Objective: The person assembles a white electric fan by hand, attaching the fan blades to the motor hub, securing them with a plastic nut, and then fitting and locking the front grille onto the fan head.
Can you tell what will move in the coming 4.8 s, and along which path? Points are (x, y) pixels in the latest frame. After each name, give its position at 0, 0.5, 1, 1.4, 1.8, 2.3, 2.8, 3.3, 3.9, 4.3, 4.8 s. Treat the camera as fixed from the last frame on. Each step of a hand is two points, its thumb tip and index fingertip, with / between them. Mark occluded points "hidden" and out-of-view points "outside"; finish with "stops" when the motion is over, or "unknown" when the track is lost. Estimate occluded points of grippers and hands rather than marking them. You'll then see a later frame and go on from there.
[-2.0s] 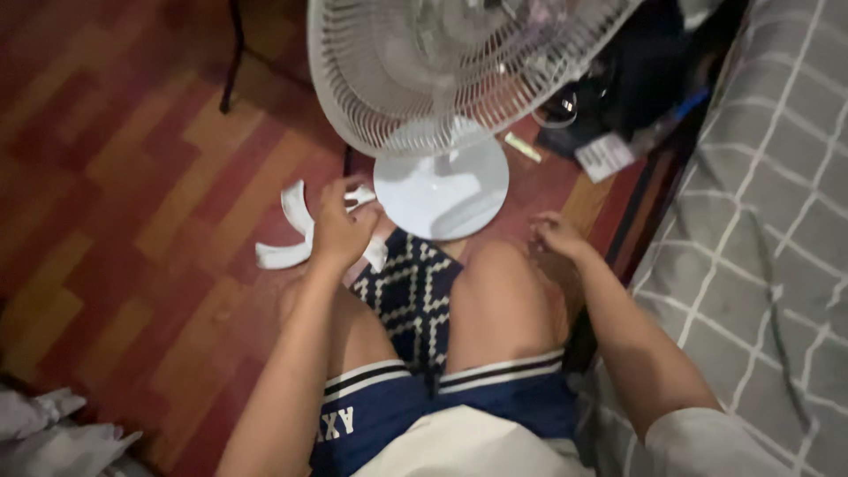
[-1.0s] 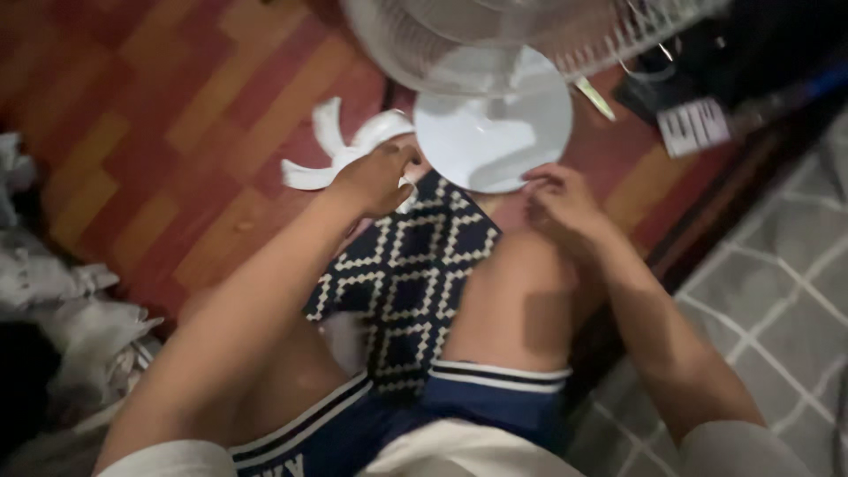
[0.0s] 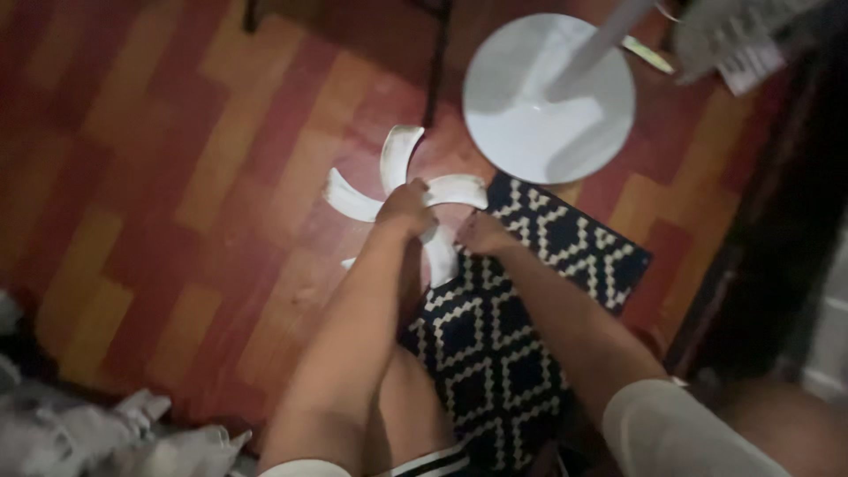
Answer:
white five-blade fan propeller: (413, 201) (447, 183) (607, 207) (629, 237) (640, 241) (668, 244) (701, 214) (821, 155) outside outside outside
white electric stand fan: (610, 53) (610, 53) (610, 53) (610, 53) (610, 53) (610, 53) (610, 53) (610, 53) outside outside outside
left hand: (432, 216)/(425, 189) (462, 208)/(461, 179) (605, 254)/(624, 189) (637, 268)/(660, 218) (651, 272)/(669, 222) (648, 261)/(701, 222) (685, 221)/(730, 200) (748, 233)/(811, 198) unknown
right hand: (458, 238)/(459, 239) (476, 227)/(480, 220) (646, 268)/(653, 260) (642, 300)/(649, 294) (647, 317)/(656, 313) (672, 270)/(696, 270) (684, 209)/(731, 222) (760, 152)/(824, 151) (832, 37)/outside (801, 34)/outside (770, 28)/outside

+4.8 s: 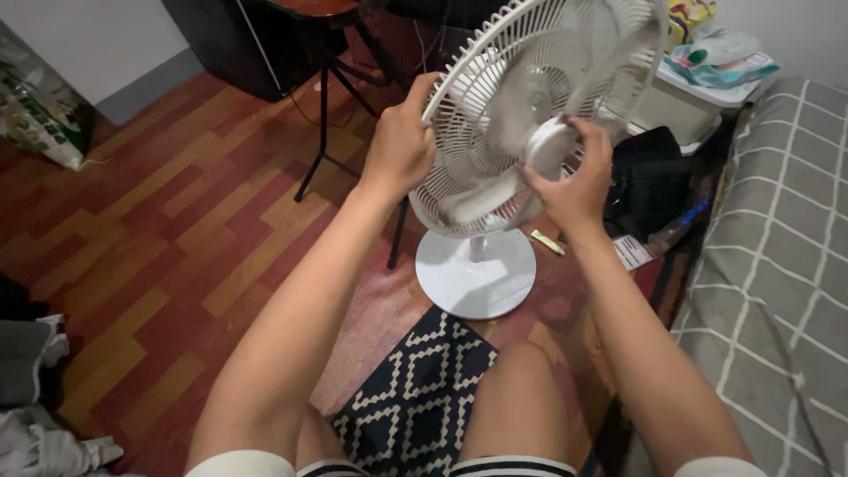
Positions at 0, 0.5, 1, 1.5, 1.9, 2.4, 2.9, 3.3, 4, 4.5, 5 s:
white five-blade fan propeller: (547, 146) (542, 129) (537, 137) (537, 136) (536, 132) (529, 135) (524, 196) stops
white electric stand fan: (490, 133) (485, 131) (488, 135) (485, 131) (481, 135) (479, 129) (483, 216) stops
left hand: (420, 123)/(436, 73) (421, 127)/(435, 76) (426, 125)/(439, 76) (425, 128)/(437, 81) (433, 122)/(440, 77) (444, 105)/(427, 79) (421, 193)/(404, 152) (423, 253)/(436, 242) (515, 286)/(522, 281) (514, 309)/(523, 304) (521, 320)/(540, 304)
right hand: (523, 164)/(569, 119) (530, 129)/(563, 136) (515, 159)/(554, 112) (514, 151)/(565, 112) (515, 155)/(557, 110) (505, 151)/(560, 117) (538, 177)/(590, 157) (493, 284)/(487, 289) (537, 325)/(554, 328) (515, 352)/(532, 354) (532, 386)/(553, 387)

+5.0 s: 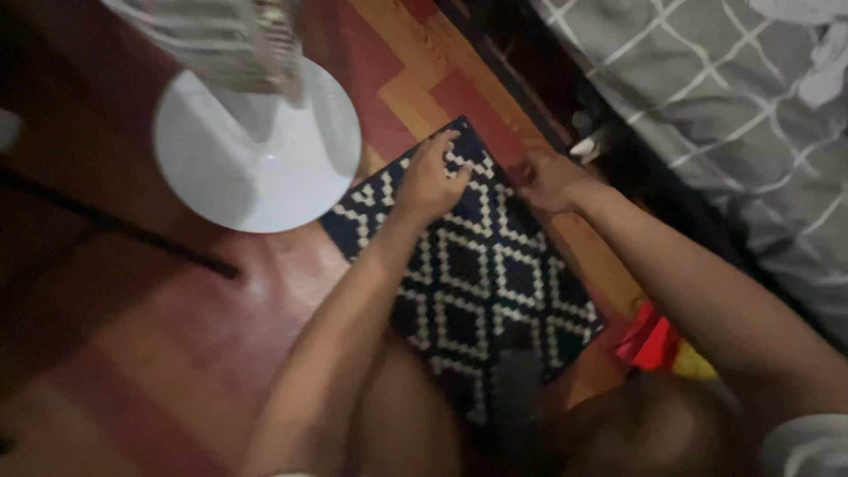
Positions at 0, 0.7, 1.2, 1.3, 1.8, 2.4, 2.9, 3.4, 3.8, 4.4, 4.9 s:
small white plastic nut: hidden hidden hidden hidden (537, 116) (522, 121) (505, 127) outside hidden hidden hidden
left hand: (464, 165)/(450, 129) (471, 178)/(436, 141) (477, 185)/(446, 147) (476, 186)/(446, 149) (477, 186)/(448, 151) (469, 189)/(446, 159) (470, 169)/(454, 144) (420, 121)/(418, 85) unknown
right hand: (522, 191)/(525, 168) (531, 168)/(534, 139) (549, 133)/(563, 142) (542, 129)/(558, 130) (536, 156)/(549, 132) (525, 117)/(535, 102) (509, 141)/(510, 126) outside unknown

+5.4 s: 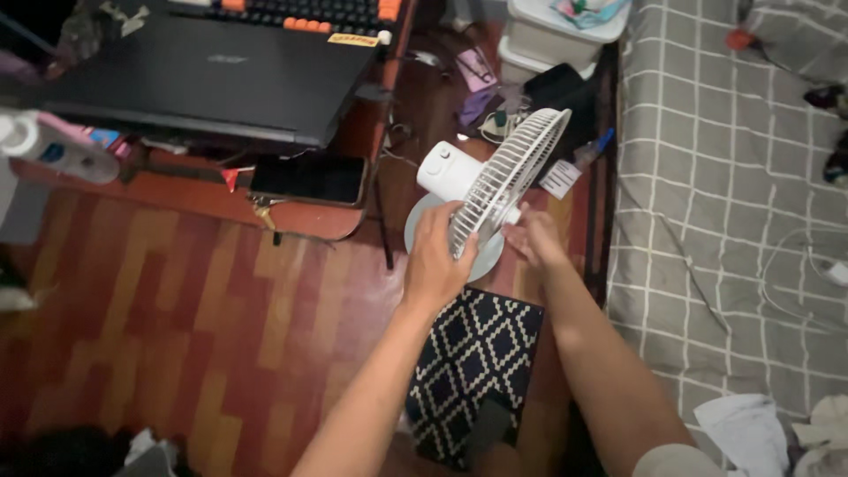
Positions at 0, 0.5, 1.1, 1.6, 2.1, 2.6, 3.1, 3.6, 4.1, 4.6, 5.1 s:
left hand: (475, 236)/(459, 203) (486, 232)/(473, 197) (489, 227)/(476, 194) (493, 225)/(479, 194) (489, 229)/(476, 196) (510, 280)/(496, 251) (510, 269)/(488, 225) (513, 264)/(488, 216) (509, 264)/(487, 219) (509, 259)/(487, 218) (502, 263)/(483, 225)
right hand: (531, 209)/(519, 215) (533, 202)/(528, 211) (534, 196)/(532, 202) (527, 203)/(522, 212) (525, 203)/(524, 213) (516, 214)/(518, 209) (509, 224)/(518, 212) (521, 218)/(518, 218) (520, 219)/(526, 209) (511, 223)/(528, 209) (512, 224)/(526, 210)

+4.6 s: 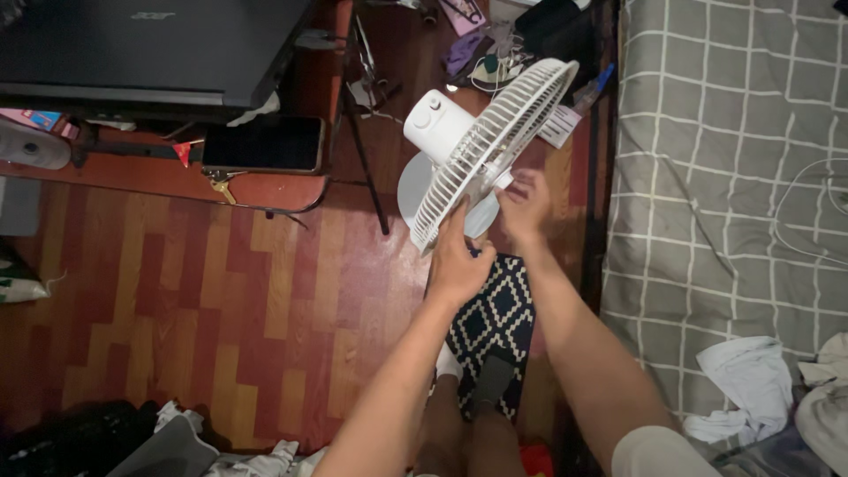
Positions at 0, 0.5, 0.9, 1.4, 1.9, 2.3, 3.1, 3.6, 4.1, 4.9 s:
right hand: (498, 188)/(516, 171) (499, 187)/(515, 170) (499, 178)/(507, 167) (510, 172)/(507, 177) (506, 170)/(497, 178) (519, 192)/(526, 174) (496, 185)/(511, 168) (504, 170)/(500, 180) (504, 168)/(498, 174) (505, 167)/(493, 174)

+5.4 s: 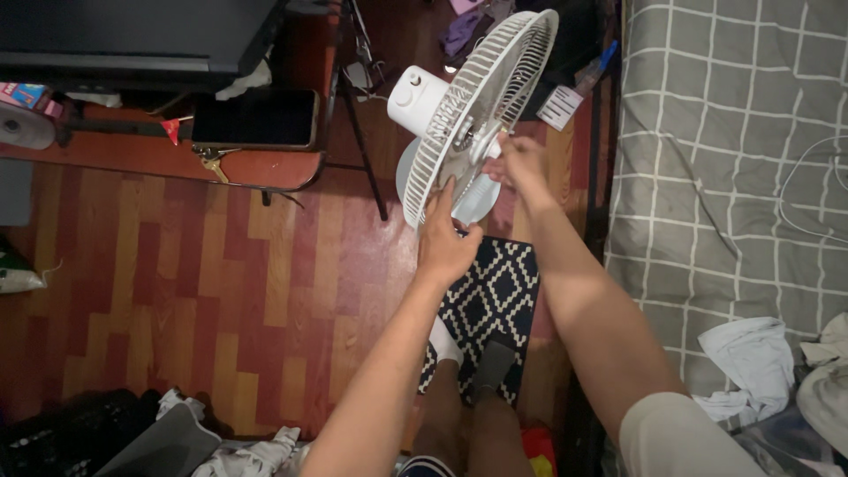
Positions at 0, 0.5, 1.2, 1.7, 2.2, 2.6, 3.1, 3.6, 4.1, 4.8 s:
right hand: (503, 137)/(500, 148) (507, 135)/(490, 169) (508, 144)/(510, 139) (500, 151)/(500, 140) (502, 161)/(510, 153) (494, 170)/(505, 157) (486, 184)/(493, 148) (503, 137)/(492, 159) (502, 142)/(494, 154) (511, 146)/(505, 148)

